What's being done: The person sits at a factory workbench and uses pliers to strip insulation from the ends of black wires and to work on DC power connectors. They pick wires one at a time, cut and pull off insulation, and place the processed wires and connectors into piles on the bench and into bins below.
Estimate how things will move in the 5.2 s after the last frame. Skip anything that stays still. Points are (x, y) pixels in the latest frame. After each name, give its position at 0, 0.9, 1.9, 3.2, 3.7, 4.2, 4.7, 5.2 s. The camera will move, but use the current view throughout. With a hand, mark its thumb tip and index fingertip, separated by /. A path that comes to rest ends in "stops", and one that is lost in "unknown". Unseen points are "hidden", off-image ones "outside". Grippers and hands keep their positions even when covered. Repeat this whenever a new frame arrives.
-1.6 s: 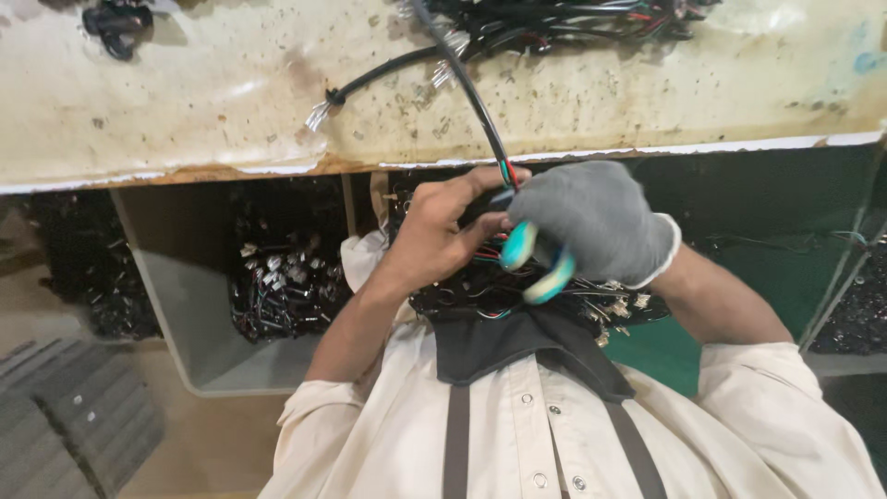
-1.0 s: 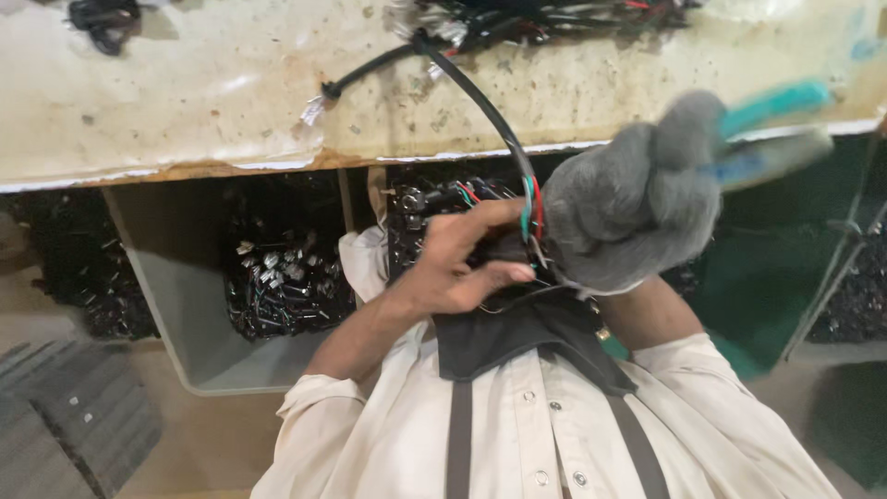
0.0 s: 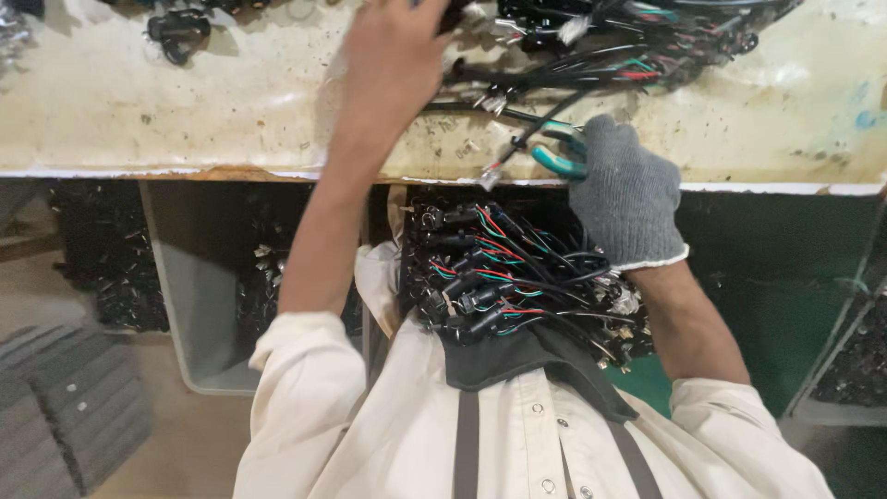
teal-handled pliers: (575, 150) (673, 265) (602, 108) (583, 175) (610, 157) (514, 310) (622, 249) (716, 104)
black sleeved wire harness: (492, 109) (533, 156) (430, 170) (558, 320) (558, 320) hidden hidden hidden
black cylindrical connector: hidden hidden hidden (488, 209) (466, 223) (477, 253) (453, 230) (444, 223)
right hand: (574, 163)/(590, 136) (547, 249)/(550, 240) (560, 131)/(577, 117) (580, 172)/(597, 145) (595, 158)/(610, 137) (505, 271)/(518, 269) (575, 228)/(563, 214) (607, 171)/(642, 134)

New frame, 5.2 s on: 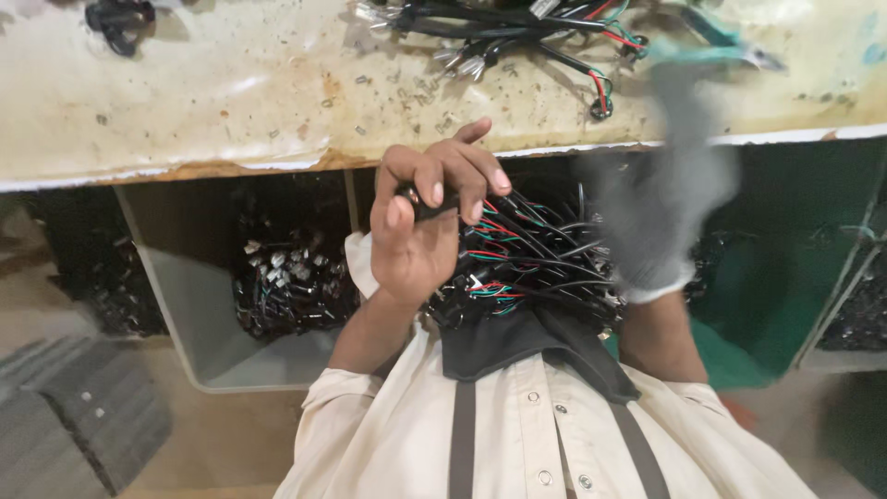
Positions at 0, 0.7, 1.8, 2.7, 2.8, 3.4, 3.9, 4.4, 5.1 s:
teal-handled pliers: (714, 44) (688, 45) (688, 45) (688, 45) (688, 45) (650, 57) (664, 75) stops
black cylindrical connector: (424, 202) (472, 283) (466, 255) (472, 163) (474, 178) (476, 197) (478, 212) (495, 215) (489, 228)
left hand: (402, 201)/(436, 198) (484, 284)/(492, 299) (470, 246)/(494, 270) (500, 164)/(503, 159) (499, 180)/(510, 174) (449, 194)/(466, 197) (487, 239)/(494, 197) (489, 234)/(503, 181) (489, 250)/(506, 189)
right hand: (598, 131)/(634, 86) (505, 281)/(514, 265) (440, 221)/(442, 233) (506, 185)/(519, 179) (498, 199)/(512, 194) (660, 81)/(662, 44) (526, 215)/(523, 199) (512, 232)/(514, 212) (523, 250)/(513, 220)

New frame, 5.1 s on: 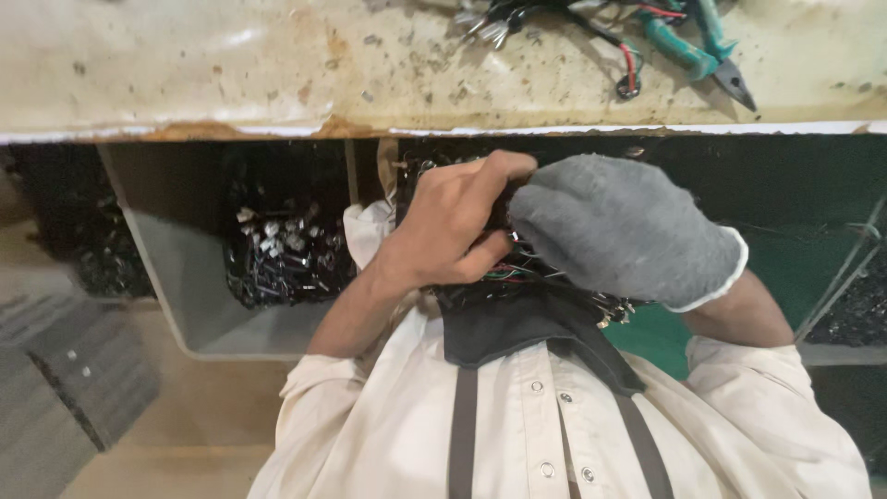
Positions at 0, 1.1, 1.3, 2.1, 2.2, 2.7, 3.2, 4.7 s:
teal-handled pliers: (707, 50) (707, 50) (707, 50) (772, 113) (767, 132) (797, 137) (766, 127) (763, 172)
black sleeved wire harness: hidden hidden hidden outside (693, 61) (561, 85) stops
black cylindrical connector: (502, 208) (501, 183) (486, 177) (419, 154) (450, 146) (501, 134) (536, 200) (542, 208)
left hand: (499, 232)/(523, 168) (503, 208)/(527, 144) (494, 211)/(517, 154) (412, 149)/(433, 159) (437, 147)/(456, 158) (503, 146)/(525, 136) (531, 234)/(546, 181) (534, 235)/(568, 181)
right hand: (535, 233)/(528, 202) (525, 187)/(526, 174) (525, 215)/(510, 183) (685, 148)/(717, 114) (652, 176)/(678, 144) (744, 69)/(716, 61) (595, 144)/(592, 129) (636, 139)/(659, 108)

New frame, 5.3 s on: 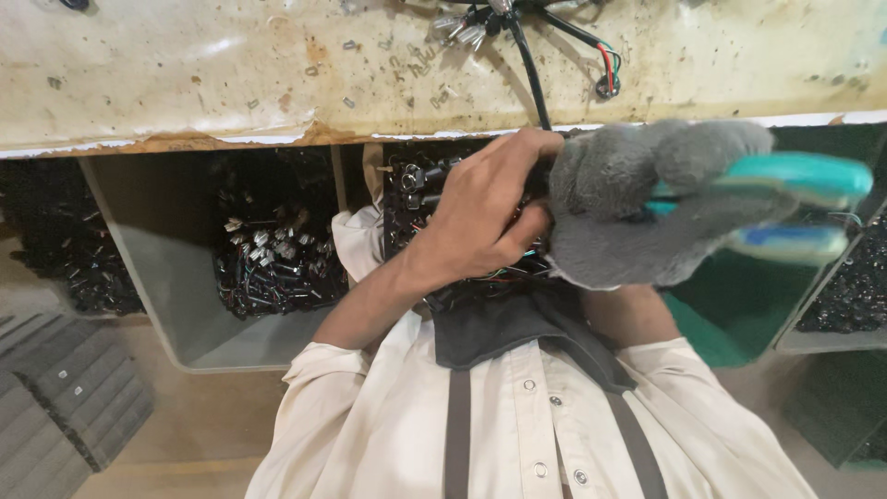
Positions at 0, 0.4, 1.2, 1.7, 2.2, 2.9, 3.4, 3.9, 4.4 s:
teal-handled pliers: (735, 205) (727, 174) (708, 102) (587, 207) (708, 140) (591, 242) (621, 209) (632, 114) outside
black sleeved wire harness: (568, 28) (568, 28) (573, 60) (519, 71) (514, 79) (483, 80) (481, 144) (485, 113) (594, 269)
black cylindrical connector: (535, 187) (468, 168) (505, 188) (513, 173) (498, 194) (480, 194) (519, 253) (553, 184) hidden
left hand: (535, 210)/(552, 150) (471, 176)/(481, 173) (516, 203)/(538, 169) (528, 190)/(536, 159) (511, 206)/(516, 180) (532, 216)/(508, 195) (599, 279)/(554, 270) (632, 202)/(570, 203) (494, 266)/(513, 199)
right hand: (529, 169)/(552, 146) (651, 146)/(695, 125) (611, 123)/(630, 90) (547, 181)/(553, 185) (528, 155)/(536, 154) (525, 179)/(535, 169) (548, 200)/(553, 162) (533, 151)/(534, 132) (595, 6)/(580, 2)

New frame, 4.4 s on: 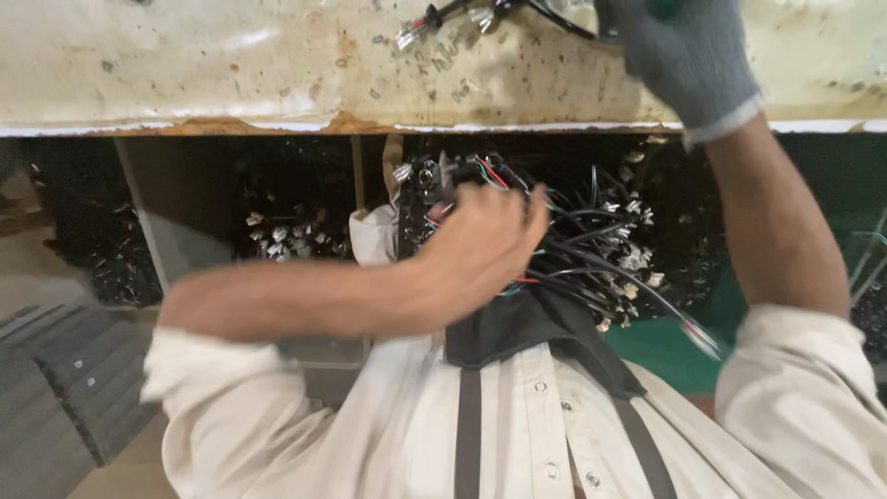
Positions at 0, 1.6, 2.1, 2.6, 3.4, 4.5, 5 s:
teal-handled pliers: (663, 7) (661, 86) (635, 95) (599, 118) (630, 160) (666, 195) (741, 119)
black sleeved wire harness: hidden (557, 22) (557, 17) (520, 34) (479, 73) (479, 74) (487, 101)
black cylindrical connector: hidden hidden hidden outside (517, 170) (515, 179) (516, 215)
right hand: (618, 14)/(603, 11) (639, 62)/(650, 46) (638, 91)/(657, 74) (603, 130)/(627, 102) (567, 160)/(571, 142) (566, 164)/(579, 151) (562, 150)/(578, 135)

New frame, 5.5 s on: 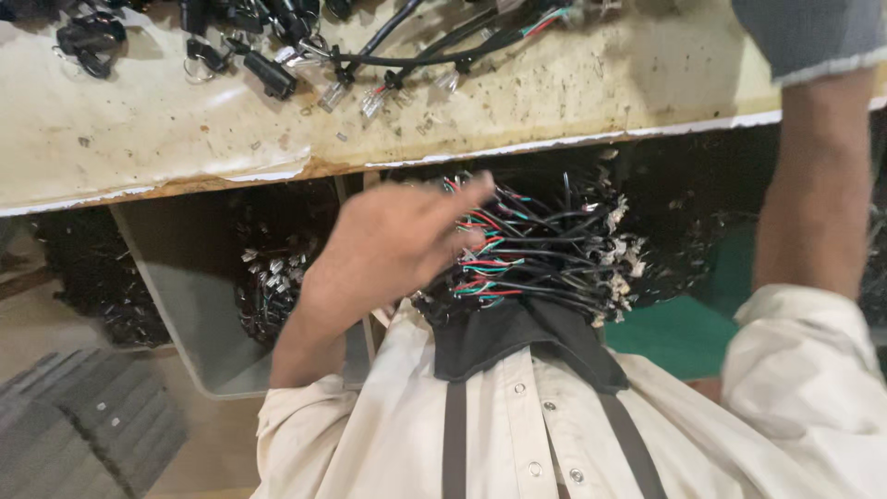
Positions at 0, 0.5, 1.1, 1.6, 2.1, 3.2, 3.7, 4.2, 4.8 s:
teal-handled pliers: (698, 101) (704, 82) (588, 94) (519, 274) (527, 276) (755, 216) (627, 160) (545, 125) (532, 256)
black sleeved wire harness: hidden (526, 16) (509, 43) (422, 114) (431, 146) (444, 215) (557, 256) (554, 247) hidden
black sleeved wire harness: hidden hidden hidden hidden hidden hidden hidden (457, 80) (511, 85)
black cylindrical connector: (464, 249) (444, 259) hidden hidden hidden hidden hidden hidden hidden
black cylindrical connector: hidden hidden (476, 162) (483, 199) (487, 210) (511, 249) (484, 258) (462, 265) hidden
left hand: (468, 249)/(476, 191) outside (487, 170)/(494, 138) (493, 200)/(512, 169) (499, 216)/(513, 183) (525, 253)/(535, 205) (459, 263)/(463, 200) unknown

